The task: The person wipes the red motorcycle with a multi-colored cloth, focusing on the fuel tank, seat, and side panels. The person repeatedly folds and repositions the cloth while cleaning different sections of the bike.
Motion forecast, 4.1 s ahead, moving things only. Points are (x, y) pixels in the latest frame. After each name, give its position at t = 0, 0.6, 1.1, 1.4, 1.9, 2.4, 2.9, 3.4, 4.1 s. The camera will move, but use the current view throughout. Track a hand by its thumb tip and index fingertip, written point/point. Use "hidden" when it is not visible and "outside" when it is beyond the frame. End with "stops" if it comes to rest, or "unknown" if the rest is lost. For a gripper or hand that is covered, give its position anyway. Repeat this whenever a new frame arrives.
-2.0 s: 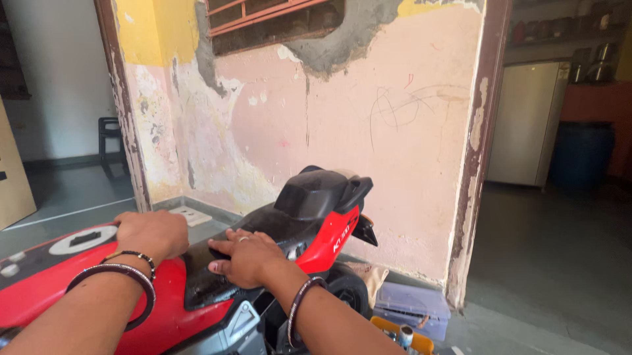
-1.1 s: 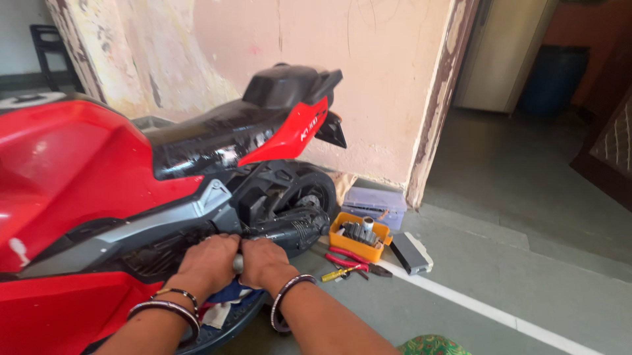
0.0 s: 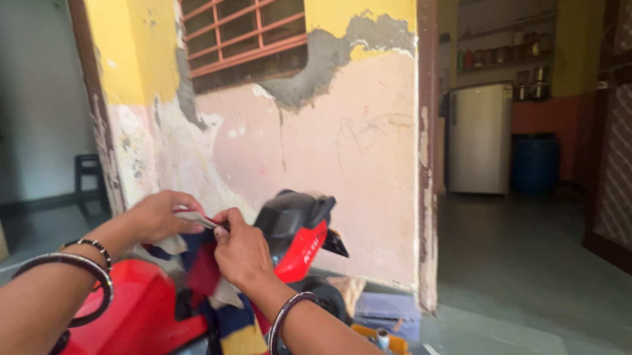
multi-colored striped cloth: (209, 281) (218, 278) (196, 283) (139, 276) (152, 279) (66, 276) (70, 294) (46, 277) (40, 301)
left hand: (205, 227)/(201, 218) (175, 255)/(160, 254) (136, 247)/(139, 240) (103, 247)/(99, 253) (92, 252)/(87, 260) (92, 207)/(91, 236) (76, 193)/(59, 218) (74, 201)/(57, 228) (86, 210)/(69, 232)
right hand: (218, 229)/(221, 219) (195, 247)/(203, 242) (175, 260)/(172, 257) (145, 253)/(129, 247) (113, 255)/(105, 255) (40, 296)/(49, 284) (25, 269)/(64, 257) outside/(2, 298) outside

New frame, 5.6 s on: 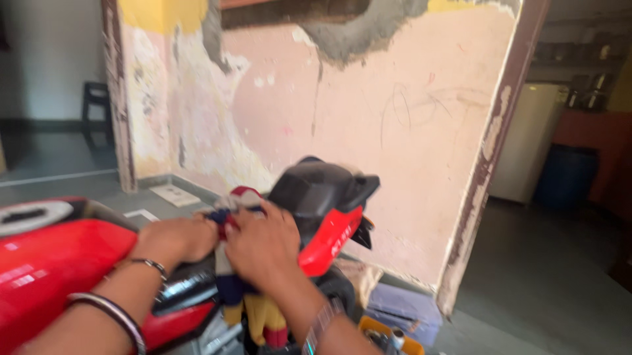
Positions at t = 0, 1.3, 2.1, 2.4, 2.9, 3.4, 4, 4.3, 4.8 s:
multi-colored striped cloth: (240, 271) (335, 189) (314, 194) (312, 206) (293, 190) (318, 188) (297, 209) (303, 209) (307, 209)
left hand: (209, 226)/(202, 226) (268, 193)/(256, 191) (263, 206)/(262, 200) (267, 206)/(256, 197) (253, 219)/(267, 201) (273, 194)/(272, 196) (269, 212)/(255, 176) (289, 229)/(269, 175) (262, 185)/(263, 173)
right hand: (228, 228)/(237, 218) (282, 182)/(285, 166) (287, 187)/(298, 166) (292, 204)/(292, 182) (281, 161)/(291, 162) (300, 172)/(308, 164) (286, 189)/(299, 166) (291, 171)/(300, 166) (287, 182)/(301, 167)

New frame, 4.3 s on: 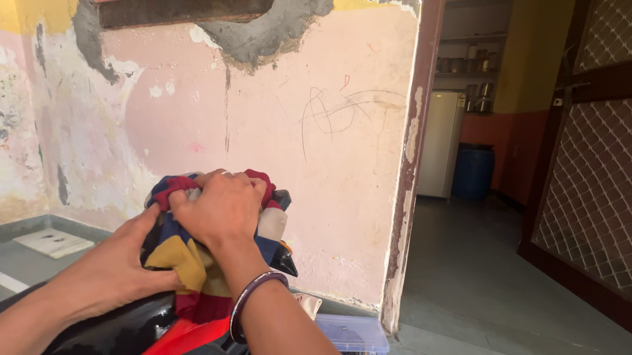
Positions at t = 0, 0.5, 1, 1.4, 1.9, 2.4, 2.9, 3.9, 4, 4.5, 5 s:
multi-colored striped cloth: (202, 247) (208, 246) (192, 275) outside hidden hidden hidden outside hidden hidden hidden
left hand: (186, 277)/(155, 204) (137, 221)/(146, 202) (121, 270)/(104, 253) outside unknown
right hand: (178, 197)/(196, 188) (173, 213)/(197, 190) (81, 301)/(109, 259) outside unknown

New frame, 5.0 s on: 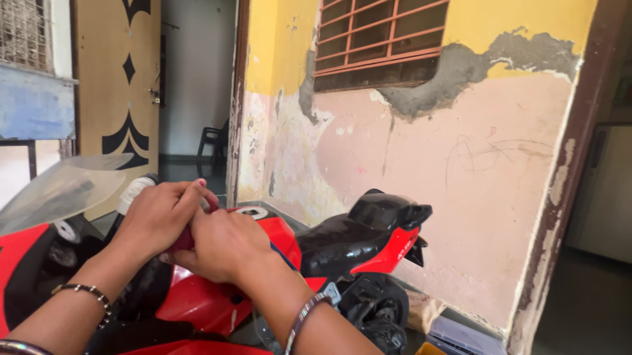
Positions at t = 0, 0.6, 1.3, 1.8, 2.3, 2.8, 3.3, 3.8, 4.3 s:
multi-colored striped cloth: (202, 232) (228, 265) (191, 225) (214, 298) (82, 347) (132, 334) (172, 313) (185, 305) (173, 338)
left hand: (204, 183)/(208, 203) (166, 285)/(149, 233) (183, 246)/(176, 239) (175, 224)/(206, 228) (94, 246)/(135, 246) (105, 279)/(140, 237) (151, 291)/(150, 272) (193, 315)/(160, 279) (173, 283)/(156, 289)
right hand: (162, 261)/(197, 227) (180, 309)/(172, 274) (181, 212)/(206, 196) (139, 245)/(190, 215) (111, 302)/(170, 289) (179, 288)/(193, 262) (174, 332)/(188, 285) (204, 308)/(200, 287) (205, 318)/(205, 302)

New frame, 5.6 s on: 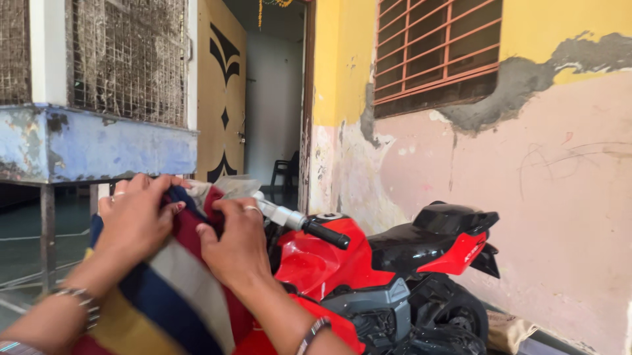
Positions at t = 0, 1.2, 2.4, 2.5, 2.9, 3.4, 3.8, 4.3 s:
multi-colored striped cloth: (168, 276) (200, 252) (286, 295) (303, 301) (282, 305) (275, 280) (288, 292) (350, 329)
left hand: (176, 208)/(176, 187) (201, 205)/(197, 191) (307, 305)/(306, 287) (317, 314)/(315, 297) (298, 263)/(299, 258) (287, 295)/(274, 279) (296, 316)/(295, 289) (348, 341)/(357, 314)
right hand: (203, 227)/(215, 211) (215, 206)/(215, 199) (348, 274)/(341, 261) (356, 280)/(350, 269) (312, 262)/(323, 271) (295, 303)/(296, 284) (317, 288)/(313, 277) (377, 322)/(377, 309)

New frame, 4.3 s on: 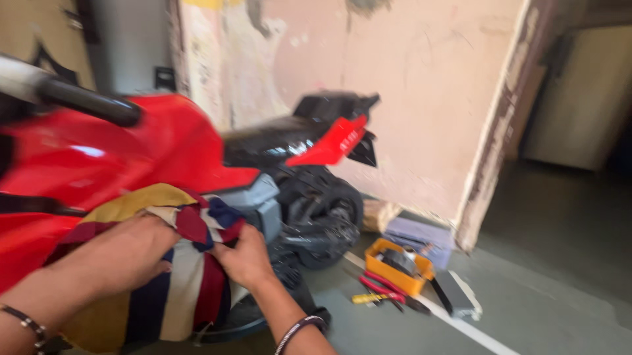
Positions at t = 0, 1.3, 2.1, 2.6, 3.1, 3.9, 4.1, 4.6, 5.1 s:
multi-colored striped cloth: (163, 256) (264, 276) (272, 312) (258, 293) (246, 299) (273, 286) (268, 294) (268, 303) (263, 246)
left hand: (165, 271)/(182, 234) (280, 298)/(269, 306) (261, 307)/(271, 289) (253, 307)/(257, 276) (231, 352)/(243, 306) (262, 291)/(266, 260) (258, 296)/(262, 267) (262, 310)/(259, 280) (262, 212)/(249, 184)
right hand: (202, 241)/(207, 224) (294, 270)/(294, 254) (297, 268)/(292, 261) (266, 295)/(281, 266) (268, 311)/(268, 295) (268, 304)/(282, 271) (267, 303)/(283, 277) (261, 316)/(283, 296) (272, 217)/(266, 213)

